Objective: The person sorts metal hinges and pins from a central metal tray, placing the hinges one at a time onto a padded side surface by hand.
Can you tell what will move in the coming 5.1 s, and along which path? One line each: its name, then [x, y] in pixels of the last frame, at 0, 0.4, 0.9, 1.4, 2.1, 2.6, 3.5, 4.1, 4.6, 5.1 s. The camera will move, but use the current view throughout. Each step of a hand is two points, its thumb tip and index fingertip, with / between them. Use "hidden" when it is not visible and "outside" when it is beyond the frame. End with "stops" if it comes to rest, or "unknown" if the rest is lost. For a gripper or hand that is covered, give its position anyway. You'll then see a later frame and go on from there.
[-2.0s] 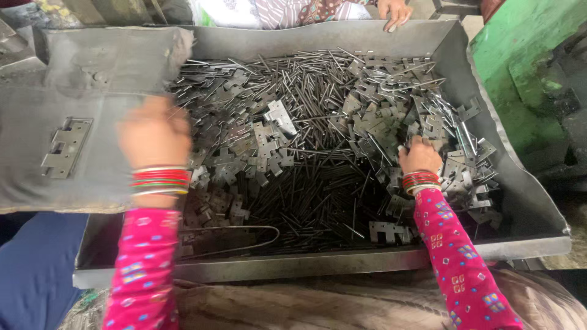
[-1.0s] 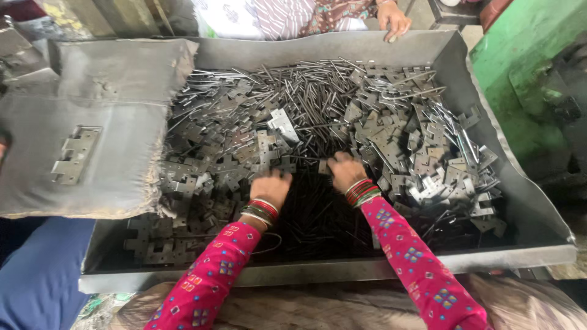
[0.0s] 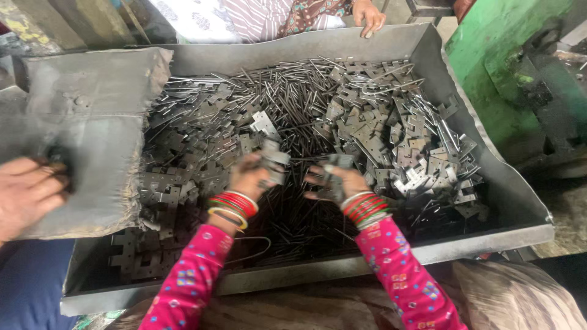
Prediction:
notched steel hinge leaf: [334, 178] [263, 157] [77, 140] [57, 158] hidden hidden hidden hidden hidden hidden
notched steel hinge leaf: [272, 163] [269, 156] [83, 139] [74, 156] hidden hidden hidden hidden hidden hidden
notched steel hinge leaf: hidden hidden hidden [397, 161] [301, 167] [354, 160] [341, 179] [249, 150] [150, 163] [0, 183]
notched steel hinge leaf: hidden hidden hidden hidden hidden [248, 146] [254, 159] [256, 147] [162, 160] [23, 180]
steel hinge pin: hidden hidden hidden hidden hidden [333, 165] [319, 174] hidden hidden hidden
left hand: [269, 173]/[269, 150] [260, 166]/[261, 149] [63, 153]/[57, 137] [231, 175]/[232, 171] [244, 173]/[236, 164] [243, 161]/[246, 152] [257, 156]/[251, 153] [250, 154]/[247, 141] [67, 147]/[33, 129] [204, 169]/[203, 156]
right hand: [328, 166]/[320, 163] [330, 173]/[340, 159] [392, 154]/[411, 154] [442, 140]/[399, 144] [297, 171]/[308, 164] [362, 140]/[356, 142] [330, 168]/[326, 173] [333, 170]/[341, 159] [358, 158]/[366, 149] [402, 145]/[401, 136]

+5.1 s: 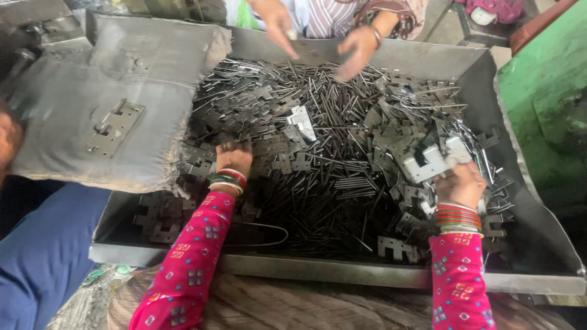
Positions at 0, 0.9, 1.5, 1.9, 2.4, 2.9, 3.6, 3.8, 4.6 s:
notched steel hinge leaf: [437, 159] [400, 148] [328, 177] [125, 109] [117, 128] stops
notched steel hinge leaf: hidden [272, 133] [323, 172] [132, 113] [130, 130] stops
notched steel hinge leaf: hidden hidden hidden hidden [409, 163] [439, 175] [359, 163] [406, 151] [383, 183]
notched steel hinge leaf: hidden hidden hidden hidden hidden hidden [302, 149] [285, 119] [307, 151]
left hand: [244, 153]/[245, 140] [261, 115]/[261, 118] [316, 182]/[312, 171] [105, 101]/[108, 93] [236, 114]/[224, 105] [257, 178]/[257, 169] [300, 141]/[297, 140] [277, 128]/[269, 107] [301, 163]/[299, 147]
right hand: [448, 163]/[447, 153] [380, 145]/[380, 147] [340, 182]/[330, 180] [397, 177]/[416, 176] [401, 184]/[412, 184] [461, 174]/[451, 173] [369, 169]/[372, 164] [393, 151]/[401, 149] [365, 192]/[384, 190]

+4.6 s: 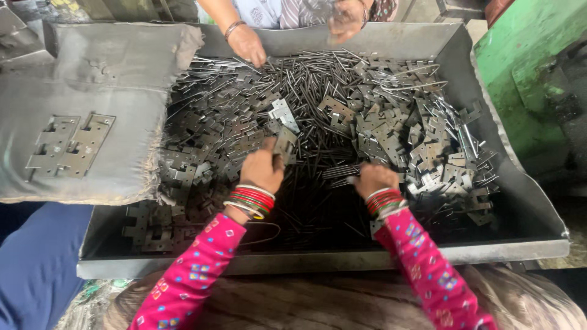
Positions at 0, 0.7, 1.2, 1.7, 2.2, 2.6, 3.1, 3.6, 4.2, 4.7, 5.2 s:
notched steel hinge leaf: [363, 171] [390, 156] [177, 100] [73, 143] hidden hidden hidden hidden hidden hidden hidden
notched steel hinge leaf: [284, 146] [291, 153] [184, 96] [90, 142] hidden hidden hidden hidden hidden hidden hidden
notched steel hinge leaf: hidden hidden hidden hidden [386, 156] [394, 171] [322, 188] [226, 171] [67, 143] stops
notched steel hinge leaf: hidden hidden hidden hidden hidden [279, 167] [297, 174] [221, 163] [83, 144] stops
steel hinge pin: hidden hidden hidden hidden [360, 171] [382, 168] hidden hidden hidden hidden hidden
notched steel hinge leaf: hidden hidden hidden hidden hidden hidden hidden hidden [385, 165] [432, 171] [349, 169]
left hand: [279, 158]/[275, 142] [281, 165]/[279, 148] [169, 118]/[169, 110] [180, 118]/[164, 113] [236, 177]/[237, 179] [261, 162]/[258, 155] [308, 169]/[298, 165] [250, 149]/[250, 133] [164, 117]/[138, 102] [255, 170]/[256, 161] [273, 149]/[277, 145]
right hand: [347, 181]/[365, 178] [375, 155]/[371, 162] [344, 183]/[355, 176] [344, 185]/[350, 176] [381, 159]/[381, 156] [403, 146]/[393, 152] [328, 171]/[321, 172] [378, 183]/[393, 178] [375, 170]/[385, 163] [464, 156]/[440, 150] [346, 172]/[358, 168]

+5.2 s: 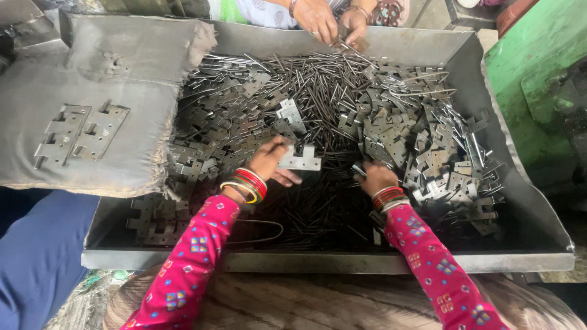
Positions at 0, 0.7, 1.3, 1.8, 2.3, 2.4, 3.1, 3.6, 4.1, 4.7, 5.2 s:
notched steel hinge leaf: [360, 171] [381, 186] [234, 100] [108, 121] [108, 121] [108, 121] [108, 121] hidden hidden hidden hidden
notched steel hinge leaf: [300, 159] [299, 151] [241, 96] [123, 122] [123, 122] [123, 122] [123, 122] hidden hidden hidden hidden
notched steel hinge leaf: hidden hidden hidden hidden [445, 155] [440, 140] [342, 153] [368, 177] [216, 103] [105, 121] [105, 121]
notched steel hinge leaf: hidden hidden hidden hidden hidden hidden [267, 154] [291, 154] [221, 100] [118, 123] [118, 123]
notched steel hinge leaf: hidden hidden hidden hidden hidden hidden hidden hidden hidden [380, 200] [403, 174]
left hand: [287, 147]/[291, 144] [293, 146]/[295, 136] [224, 123]/[225, 100] [177, 110]/[161, 88] [298, 162]/[298, 151] [297, 157]/[296, 150] [256, 139]/[254, 136] [291, 150]/[295, 146] [213, 141]/[206, 124] [262, 143]/[259, 134] [279, 157]/[281, 151]
right hand: [356, 174]/[368, 171] [387, 168]/[373, 167] [380, 206]/[387, 186] [396, 212]/[395, 190] [453, 163]/[460, 153] [454, 168]/[451, 152] [349, 164]/[348, 154] [366, 160]/[353, 161] [351, 193]/[365, 184] [373, 200]/[374, 194] [399, 161]/[390, 165]

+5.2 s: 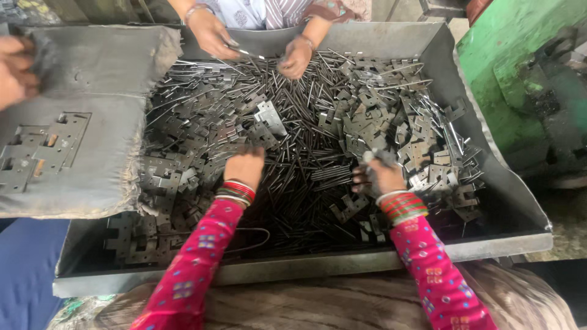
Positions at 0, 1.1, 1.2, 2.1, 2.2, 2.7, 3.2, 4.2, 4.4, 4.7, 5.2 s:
notched steel hinge leaf: [374, 170] [308, 190] [305, 190] [57, 140] [57, 140] [57, 140] [57, 140] hidden hidden hidden hidden
notched steel hinge leaf: [257, 140] [302, 187] [298, 183] [74, 140] [74, 140] [74, 140] [74, 140] hidden hidden hidden hidden
notched steel hinge leaf: hidden hidden hidden [335, 196] [347, 181] [333, 152] [392, 144] [189, 107] [92, 104] hidden hidden
notched steel hinge leaf: hidden hidden hidden hidden hidden [228, 136] [214, 148] [191, 105] [95, 101] [87, 114] [73, 135]
left hand: [255, 161]/[257, 155] [311, 201]/[303, 181] [300, 197]/[296, 181] [211, 131]/[196, 123] [241, 145]/[232, 137] [242, 151]/[237, 145] [205, 124]/[208, 129] [181, 138]/[180, 115] [84, 139]/[85, 118] [130, 126]/[100, 119] [234, 169]/[239, 159]
right hand: [374, 155]/[366, 160] [310, 176]/[298, 181] [313, 180]/[300, 182] [334, 189]/[336, 189] [358, 164]/[348, 165] [324, 158]/[335, 155] [372, 137]/[373, 143] [374, 216]/[366, 202] [382, 217]/[369, 201] [381, 217]/[374, 202] [412, 159]/[399, 155]

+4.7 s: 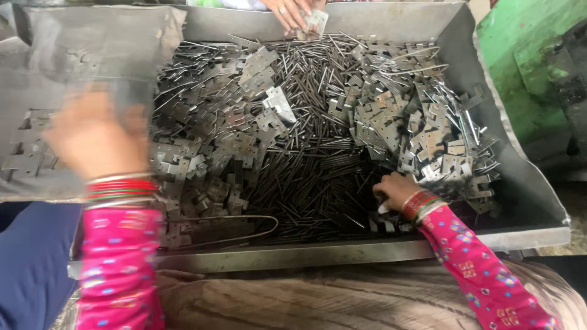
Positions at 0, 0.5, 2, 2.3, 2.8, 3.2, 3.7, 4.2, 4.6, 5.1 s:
notched steel hinge leaf: [87, 100] [74, 122] hidden hidden hidden hidden hidden hidden hidden hidden
notched steel hinge leaf: hidden [410, 161] [310, 178] [142, 83] [25, 139] hidden hidden hidden hidden hidden
notched steel hinge leaf: hidden hidden [303, 168] [147, 79] [44, 138] hidden hidden hidden hidden hidden
notched steel hinge leaf: hidden hidden hidden hidden [448, 150] [472, 143] [311, 193] [388, 147] [313, 194] [103, 76]
notched steel hinge leaf: hidden hidden hidden hidden hidden hidden [235, 140] [241, 134] [307, 190] [108, 72]
left hand: [133, 113]/[103, 106] [238, 159]/[243, 149] [296, 184]/[293, 162] [136, 118]/[132, 99] [170, 118]/[151, 105] [244, 159]/[245, 144] [245, 166]/[244, 145] [233, 116]/[236, 116] [319, 197]/[313, 177] [106, 114]/[88, 84]
right hand: [387, 210]/[380, 195] [423, 151]/[410, 147] [321, 178]/[314, 173] [423, 168]/[438, 159] [434, 156]/[445, 148] [476, 162]/[473, 147] [322, 197]/[317, 189] [377, 151]/[374, 149] [316, 181]/[303, 178] [431, 172]/[445, 164]

